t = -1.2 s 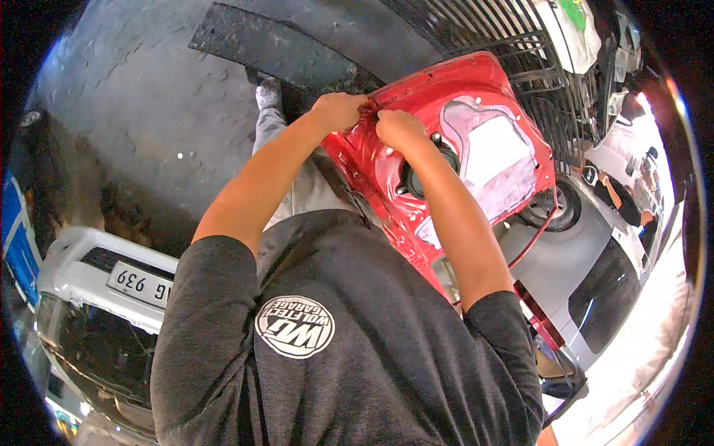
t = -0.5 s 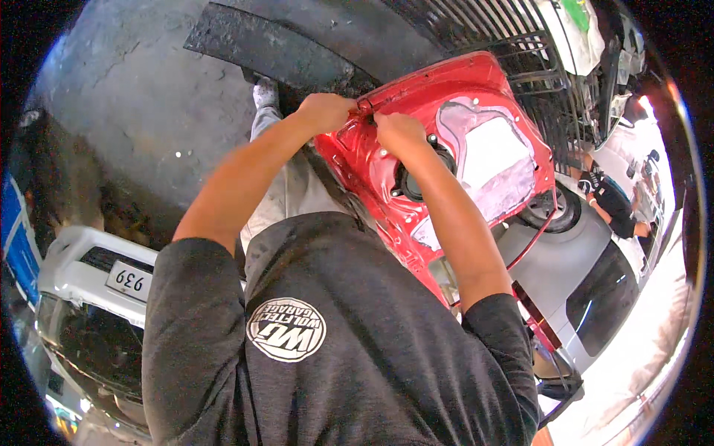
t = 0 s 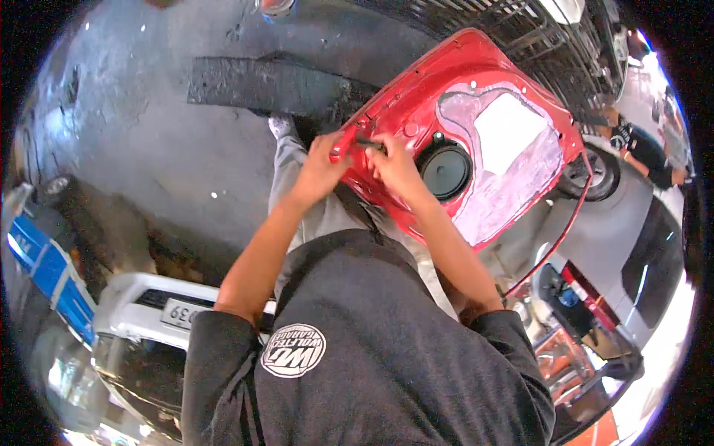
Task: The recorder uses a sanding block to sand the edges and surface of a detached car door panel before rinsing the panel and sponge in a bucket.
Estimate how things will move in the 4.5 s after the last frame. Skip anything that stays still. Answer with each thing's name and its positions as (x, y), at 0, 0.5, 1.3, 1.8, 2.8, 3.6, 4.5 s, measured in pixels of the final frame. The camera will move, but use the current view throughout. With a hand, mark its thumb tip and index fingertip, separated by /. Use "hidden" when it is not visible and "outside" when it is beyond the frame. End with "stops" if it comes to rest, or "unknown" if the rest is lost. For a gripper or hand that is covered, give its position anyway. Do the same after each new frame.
small dark sanding block: (369, 144) (355, 163) (325, 126) (324, 128) (311, 132) (320, 130) (311, 136)
left hand: (350, 150)/(347, 138) (357, 172)/(352, 163) (337, 130)/(324, 125) (336, 131)/(323, 131) (317, 140)/(308, 136) (327, 144)/(316, 136) (318, 143)/(304, 143)
right hand: (371, 146)/(372, 143) (361, 164)/(359, 172) (324, 186)/(322, 184) (364, 187)/(352, 179) (367, 186)/(357, 176) (363, 184)/(358, 173) (321, 158)/(312, 155)

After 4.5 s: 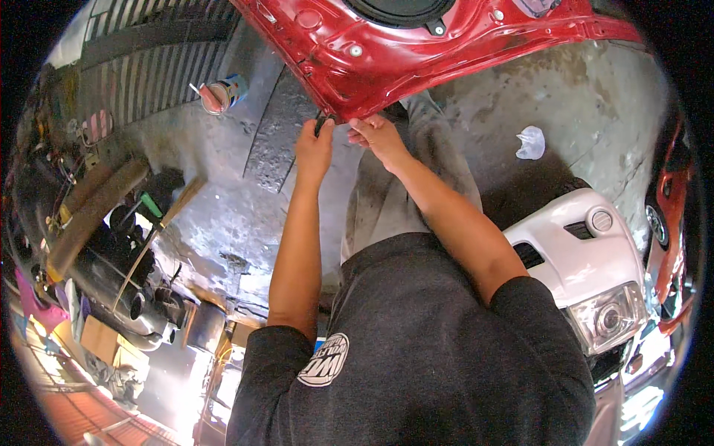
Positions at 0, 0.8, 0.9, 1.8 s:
small dark sanding block: (320, 123) (400, 102) (402, 100) (440, 112)
left hand: (330, 117)/(327, 131) (356, 133)/(352, 125) (346, 121)/(353, 121) (345, 122)/(355, 129)
right hand: (354, 116)/(351, 122) (396, 102)/(392, 108) (400, 95)/(399, 104) (441, 113)/(441, 119)

